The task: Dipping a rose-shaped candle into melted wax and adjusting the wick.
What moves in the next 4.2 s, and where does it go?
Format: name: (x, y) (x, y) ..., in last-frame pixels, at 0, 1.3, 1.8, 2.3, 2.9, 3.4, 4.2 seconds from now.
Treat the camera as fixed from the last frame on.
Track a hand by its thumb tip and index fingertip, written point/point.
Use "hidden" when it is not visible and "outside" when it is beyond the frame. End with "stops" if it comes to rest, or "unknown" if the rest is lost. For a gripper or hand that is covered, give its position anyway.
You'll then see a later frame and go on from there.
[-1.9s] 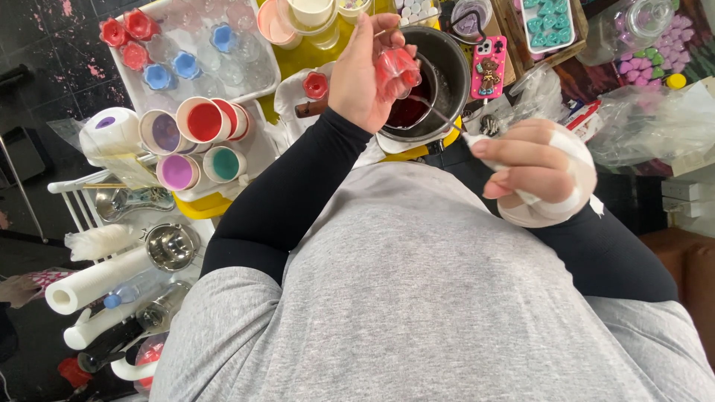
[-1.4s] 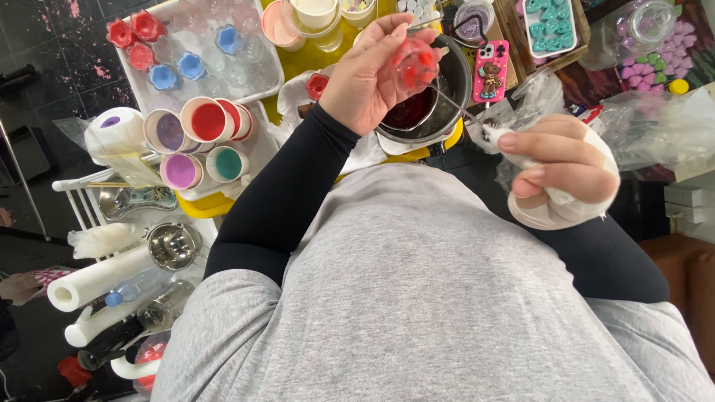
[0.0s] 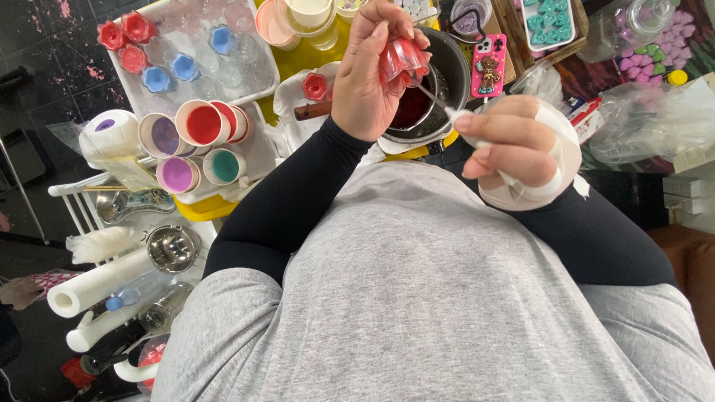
clear rose-shaped candle mold with red wax: (403, 64) (414, 69) (414, 67) (413, 68) (403, 63) (409, 72) (416, 84)
small metal spatula with white wrapped handle: (452, 115) (438, 120) (436, 120) (445, 154) (458, 146) (441, 121) (439, 132)
left hand: (381, 31)/(396, 22) (372, 21)/(415, 32) (370, 19)/(411, 31) (376, 20)/(411, 32) (371, 14)/(399, 17) (395, 19)/(418, 16) (404, 27)/(434, 28)
right hand: (451, 164)/(489, 149) (430, 173)/(454, 165) (425, 171)/(449, 166) (438, 201)/(464, 201) (448, 198)/(478, 188) (428, 176)/(458, 164) (427, 184)/(457, 177)

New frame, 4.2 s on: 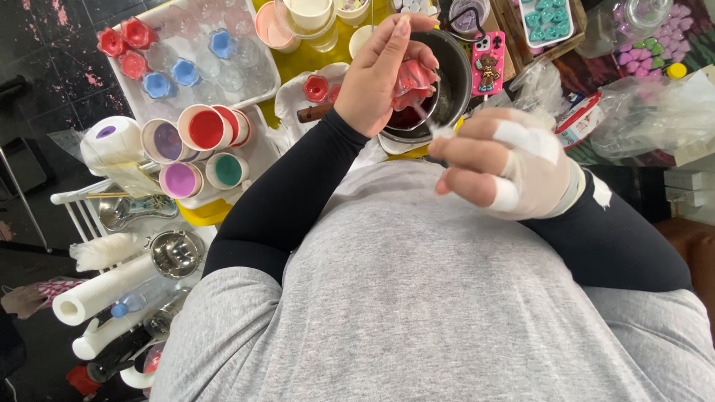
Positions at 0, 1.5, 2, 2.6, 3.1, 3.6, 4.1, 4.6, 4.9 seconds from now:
clear rose-shaped candle mold with red wax: (412, 82) (402, 64) (398, 64) (403, 64) (405, 68) (402, 64) (395, 61) stops
small metal spatula with white wrapped handle: (437, 130) (462, 119) (439, 110) (443, 113) (447, 109) (462, 135) (444, 113) (445, 102) (457, 129)
left hand: (400, 25)/(430, 25) (372, 11)/(407, 13) (355, 8)/(402, 11) (357, 12)/(400, 23) (359, 14)/(402, 26) (355, 13)/(392, 31) (343, 13)/(381, 27) (342, 13)/(381, 27) (348, 15)/(385, 29)
right hand: (426, 182)/(456, 175) (464, 157)/(498, 151) (442, 140)/(469, 137) (444, 152)/(476, 148) (443, 152)/(477, 145) (464, 178)/(497, 171) (455, 147)/(482, 141) (461, 122)/(484, 128) (467, 155)/(500, 154)

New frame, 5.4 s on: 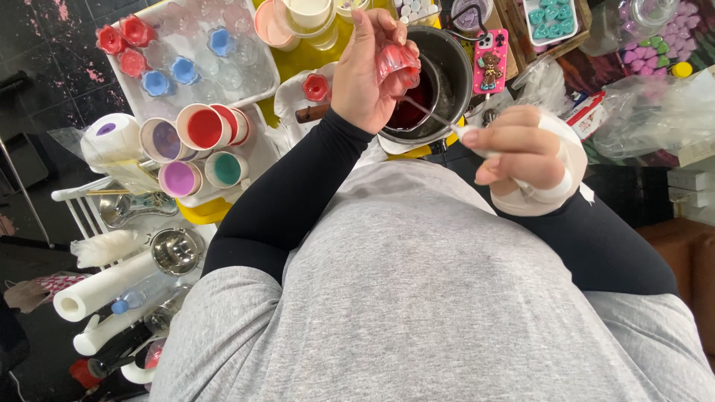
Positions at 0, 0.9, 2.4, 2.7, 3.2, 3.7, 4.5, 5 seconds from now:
small metal spatula with white wrapped handle: (459, 131) (447, 118) (440, 117) (457, 120) (460, 130) (461, 122) (448, 126) (442, 126)
right hand: (464, 162)/(499, 157) (455, 147)/(483, 146) (443, 151)/(473, 145) (465, 156)/(498, 148) (467, 161)/(500, 159) (476, 154)/(506, 147) (454, 156)/(485, 155) (449, 159)/(480, 157)

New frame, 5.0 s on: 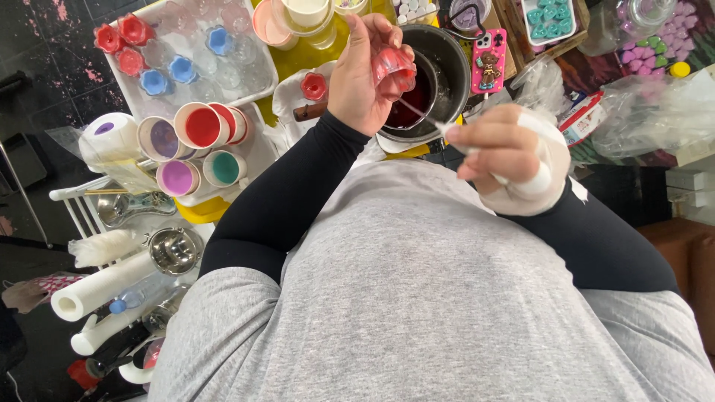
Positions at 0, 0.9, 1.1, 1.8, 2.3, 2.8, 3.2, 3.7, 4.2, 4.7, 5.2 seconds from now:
clear rose-shaped candle mold with red wax: (393, 71) (399, 75) (401, 76) (402, 79) (400, 82) (399, 79) (407, 62) (400, 77) (400, 80) (390, 79) (371, 87)
small metal spatula with white wrapped handle: (442, 127) (447, 126) (445, 112) (430, 117) (432, 130) (443, 148) (480, 115) (427, 111) (423, 122) (413, 110) (388, 121)
left hand: (345, 17)/(385, 30) (356, 22)/(389, 36) (360, 19)/(396, 41) (366, 21)/(401, 41) (367, 22)/(399, 42) (365, 20)/(398, 42) (381, 25)/(392, 31) (390, 29)/(405, 38) (369, 21)/(406, 37) (358, 23)/(393, 40) (336, 28)/(374, 46)
right hand: (449, 161)/(481, 158) (453, 154)/(476, 149) (447, 145)/(472, 138) (430, 168)/(445, 155) (428, 176)/(454, 170) (445, 194)/(468, 187) (492, 150)/(527, 146) (424, 156)/(444, 149) (413, 168)/(438, 160) (409, 158)/(429, 148) (382, 166)/(405, 161)

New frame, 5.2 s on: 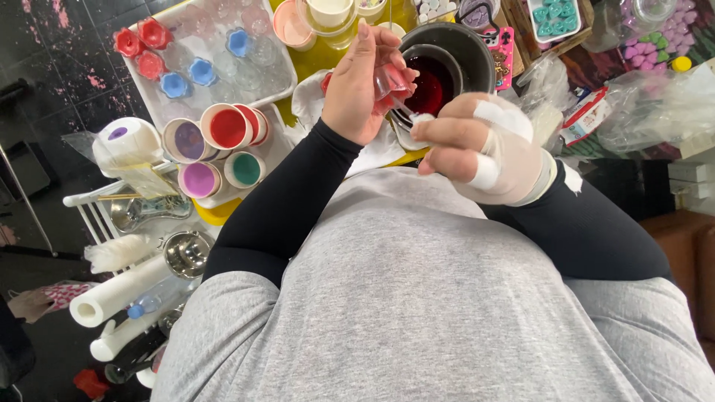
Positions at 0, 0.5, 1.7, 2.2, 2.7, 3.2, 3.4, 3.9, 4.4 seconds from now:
clear rose-shaped candle mold with red wax: (392, 85) (381, 92) (396, 78) (399, 71) (395, 59) (399, 48) (397, 46) (408, 47) (367, 54)
small metal spatula with white wrapped handle: (417, 118) (394, 145) (425, 127) (431, 117) (440, 110) (442, 79) (441, 87) (469, 97) (466, 94)
left hand: (358, 27)/(395, 44) (353, 32)/(386, 53) (361, 18)/(397, 35) (363, 16)/(396, 34) (362, 3)/(392, 20) (351, 1)/(395, 17) (347, 1)/(385, 15) (361, 1)/(396, 17) (312, 17)/(347, 19)
right hand: (409, 163)/(436, 158) (389, 177)/(411, 174) (425, 179)/(445, 168) (434, 170)/(452, 153) (439, 154)/(464, 144) (442, 112)/(466, 106) (454, 111)/(473, 111) (478, 120)/(504, 118) (458, 108)/(474, 101)

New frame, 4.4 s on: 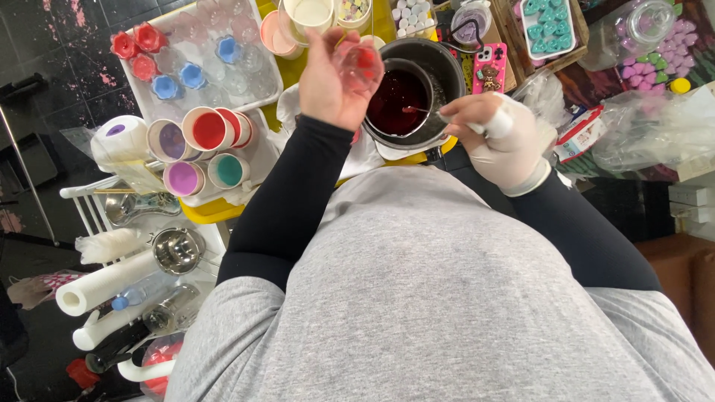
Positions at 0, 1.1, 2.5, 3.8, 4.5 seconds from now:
clear rose-shaped candle mold with red wax: (360, 68) (326, 103) (330, 94) (392, 73) (394, 69)
small metal spatula with white wrapped handle: (454, 115) (453, 100) (474, 90) (479, 112) (441, 108)
left hand: (307, 30)/(341, 34) (306, 66)/(328, 63) (294, 59)/(323, 54) (356, 36)/(395, 38) (366, 24)/(392, 46)
right hand: (446, 128)/(461, 122) (472, 98)/(484, 84) (505, 67)/(511, 63) (524, 122)/(564, 100) (436, 154)/(466, 135)

